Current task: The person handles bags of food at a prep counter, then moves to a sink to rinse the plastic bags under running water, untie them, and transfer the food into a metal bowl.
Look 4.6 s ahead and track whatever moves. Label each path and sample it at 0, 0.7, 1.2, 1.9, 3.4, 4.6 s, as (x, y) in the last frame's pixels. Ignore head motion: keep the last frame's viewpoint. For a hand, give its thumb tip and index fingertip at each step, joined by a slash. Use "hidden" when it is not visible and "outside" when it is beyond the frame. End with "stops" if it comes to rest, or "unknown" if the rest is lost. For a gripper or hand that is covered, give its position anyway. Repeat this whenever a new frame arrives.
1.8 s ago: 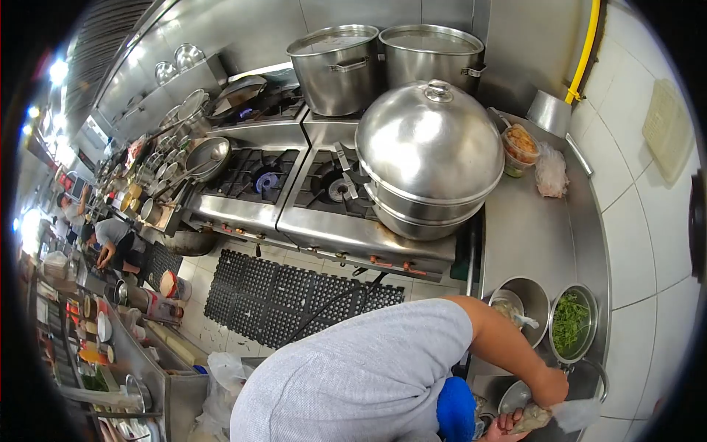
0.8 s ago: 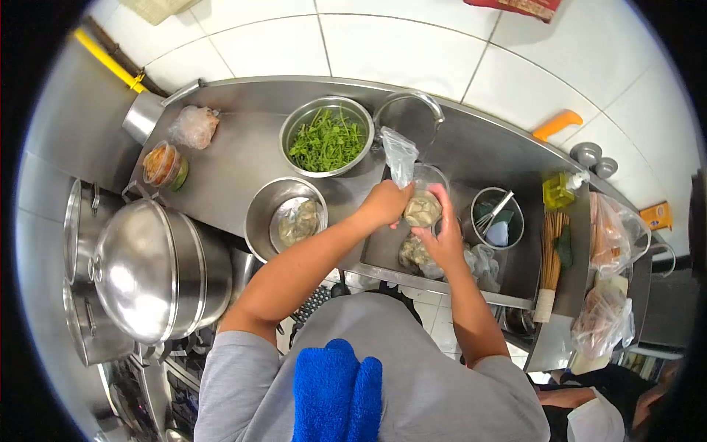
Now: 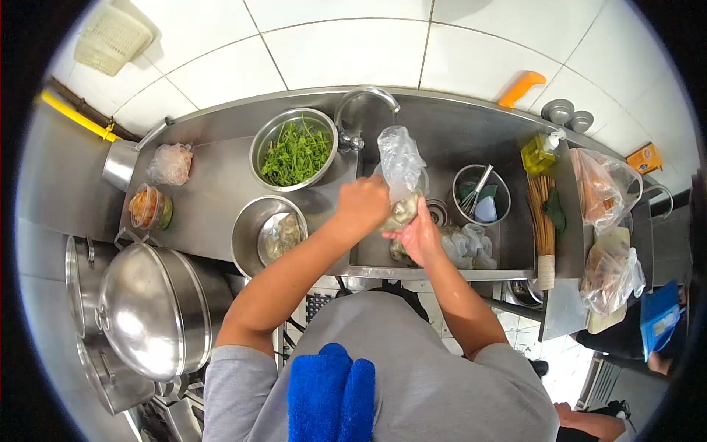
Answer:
clear plastic bag of shellfish: (402, 208) (396, 220) (389, 213) (434, 187) (329, 214) (335, 227)
left hand: (392, 193)/(377, 196) (413, 195)/(406, 198) (401, 206)/(397, 206) (431, 166)/(434, 166) (322, 212)/(326, 207) (325, 205)/(332, 197)
right hand: (417, 201)/(398, 196) (411, 191)/(396, 171) (421, 188)/(425, 197) (424, 204)/(418, 210) (328, 224)/(329, 220) (332, 219)/(332, 205)

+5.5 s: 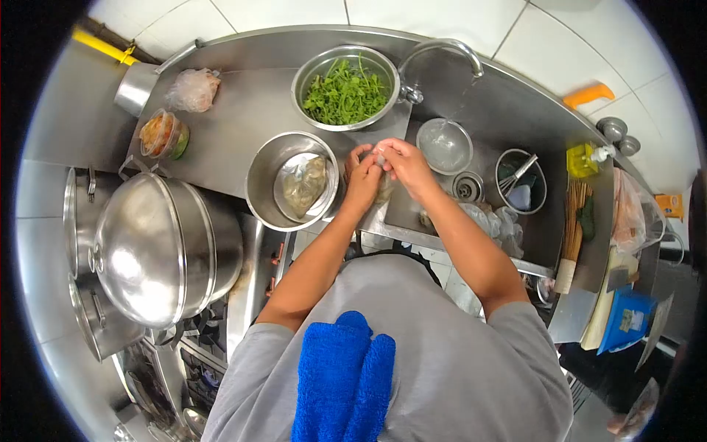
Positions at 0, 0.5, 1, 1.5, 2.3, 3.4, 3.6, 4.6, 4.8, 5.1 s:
clear plastic bag of shellfish: (382, 182) (380, 190) (384, 188) (399, 172) (294, 183) stops
clear plastic bag of shellfish: hidden hidden hidden hidden (459, 210) (451, 148) (457, 132) (453, 128) (455, 130) (460, 140)
left hand: (378, 164)/(376, 155) (370, 173)/(373, 165) (392, 175)/(389, 158) (382, 155)/(384, 131) (412, 191)/(411, 183) (445, 108)/(442, 106) (451, 90)/(447, 92) (449, 84)/(445, 87) (452, 84)/(449, 86) (461, 96)/(457, 97)
right hand: (382, 147)/(375, 151) (368, 164)/(363, 162) (386, 182)/(390, 179) (390, 145)/(384, 143) (476, 199)/(480, 204) (480, 100)/(474, 116) (479, 85)/(476, 104) (475, 80)/(471, 97) (478, 82)/(474, 99) (474, 103)/(479, 113)

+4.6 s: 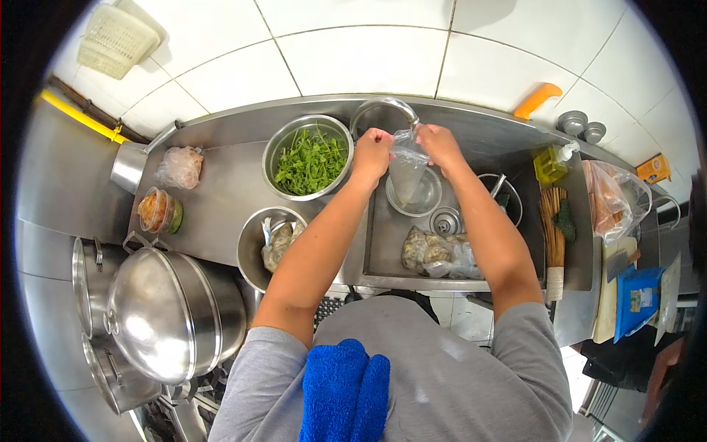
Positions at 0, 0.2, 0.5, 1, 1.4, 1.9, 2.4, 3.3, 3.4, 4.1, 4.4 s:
clear plastic bag of shellfish: (405, 177) (407, 178) (410, 189) (397, 231) (369, 238) (372, 249) (389, 231) (411, 179) (412, 180) (395, 213) (381, 226)
left hand: (393, 137)/(391, 140) (395, 136)/(394, 139) (403, 147)/(400, 149) (400, 242)/(369, 171) (401, 236)/(388, 197) (382, 211)/(380, 188) (399, 222)/(379, 184) (396, 133)/(401, 133) (398, 135)/(402, 137) (411, 237)/(398, 179) (400, 220)/(393, 191)
right hand: (417, 126)/(418, 142) (420, 127)/(421, 143) (415, 151)/(425, 158) (401, 186)/(415, 187) (343, 220)/(348, 214) (351, 233)/(356, 228) (388, 174)/(393, 180) (427, 125)/(421, 131) (425, 126)/(420, 134) (374, 188)/(384, 180) (350, 208)/(357, 199)

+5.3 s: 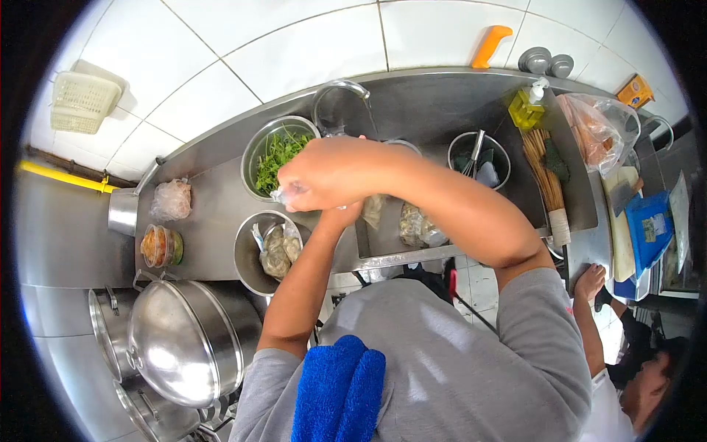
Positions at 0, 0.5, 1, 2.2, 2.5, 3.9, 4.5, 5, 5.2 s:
clear plastic bag of shellfish: (372, 210) (380, 173) (397, 177) (399, 189) (393, 178) (390, 199) (391, 219) (390, 207) (391, 195)
left hand: (365, 179)/(361, 155) (359, 142)/(373, 155) (385, 161)/(381, 161) (394, 169)/(387, 171) (381, 157)/(384, 174) (388, 174)/(380, 178) (401, 200)/(395, 203) (390, 195)/(384, 195) (384, 189)/(381, 184)
right hand: (307, 203)/(306, 195) (371, 212)/(392, 156) (411, 162)/(389, 163) (419, 167)/(388, 178) (403, 208)/(410, 167) (410, 194)/(408, 193) (404, 189)/(400, 183) (410, 176)/(428, 184) (413, 175)/(432, 187)

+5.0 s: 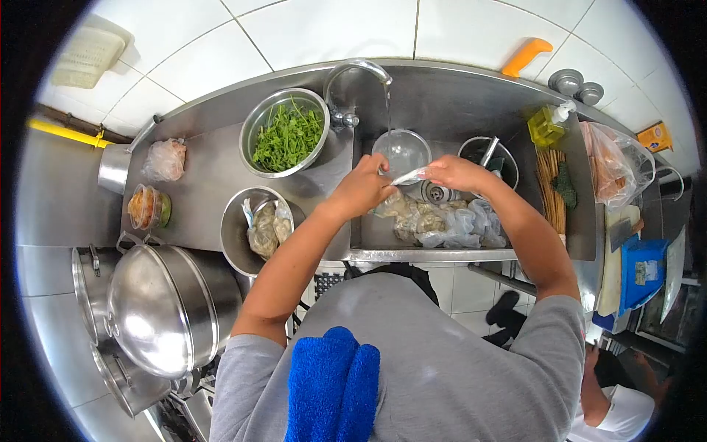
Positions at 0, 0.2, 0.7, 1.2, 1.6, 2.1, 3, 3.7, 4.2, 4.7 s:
clear plastic bag of shellfish: (392, 203) (396, 191) (423, 177) (388, 211) (348, 217) (341, 194) (346, 204) (329, 189) (346, 198) (354, 199)
left hand: (394, 191)/(388, 189) (389, 183)/(386, 177) (401, 156)/(397, 161) (366, 210)/(357, 209) (335, 211)/(335, 204) (324, 194)/(326, 192) (334, 193)/(338, 183) (345, 200)/(347, 189) (342, 205)/(345, 197) (346, 209)/(348, 204)
right hand: (419, 175)/(435, 186) (423, 174)/(440, 191) (401, 196)/(390, 204) (371, 193)/(377, 197) (349, 197)/(350, 208) (329, 211)/(336, 200) (344, 195)/(347, 187) (341, 207)/(343, 201) (340, 196)/(339, 205) (336, 183)/(340, 197)

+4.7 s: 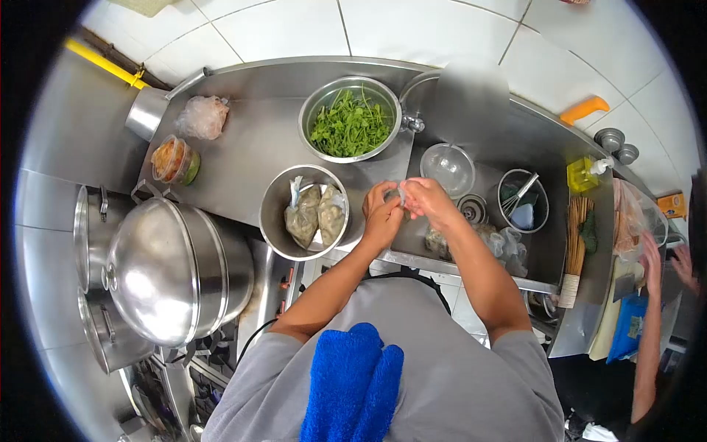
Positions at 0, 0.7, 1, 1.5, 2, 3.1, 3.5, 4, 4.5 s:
clear plastic bag of shellfish: (401, 202) (389, 195) (301, 205) (314, 209) stops
clear plastic bag of shellfish: hidden (442, 229) (442, 229) (442, 228) (450, 228) (440, 219) (470, 182) (469, 165) (471, 165)
left hand: (400, 211)/(402, 206) (380, 192)/(391, 185) (296, 192)/(305, 194) (332, 220)/(329, 204) (432, 245)/(432, 238) (420, 183)/(426, 197) (454, 152)/(449, 160) (452, 108)/(449, 117) (456, 111)/(452, 120)
right hand: (402, 184)/(402, 197) (430, 164)/(430, 180) (467, 230)/(470, 223) (445, 249)/(447, 245) (453, 221)/(456, 224) (442, 204)/(440, 206) (481, 154)/(475, 160) (476, 116)/(478, 122) (480, 117)/(478, 121)

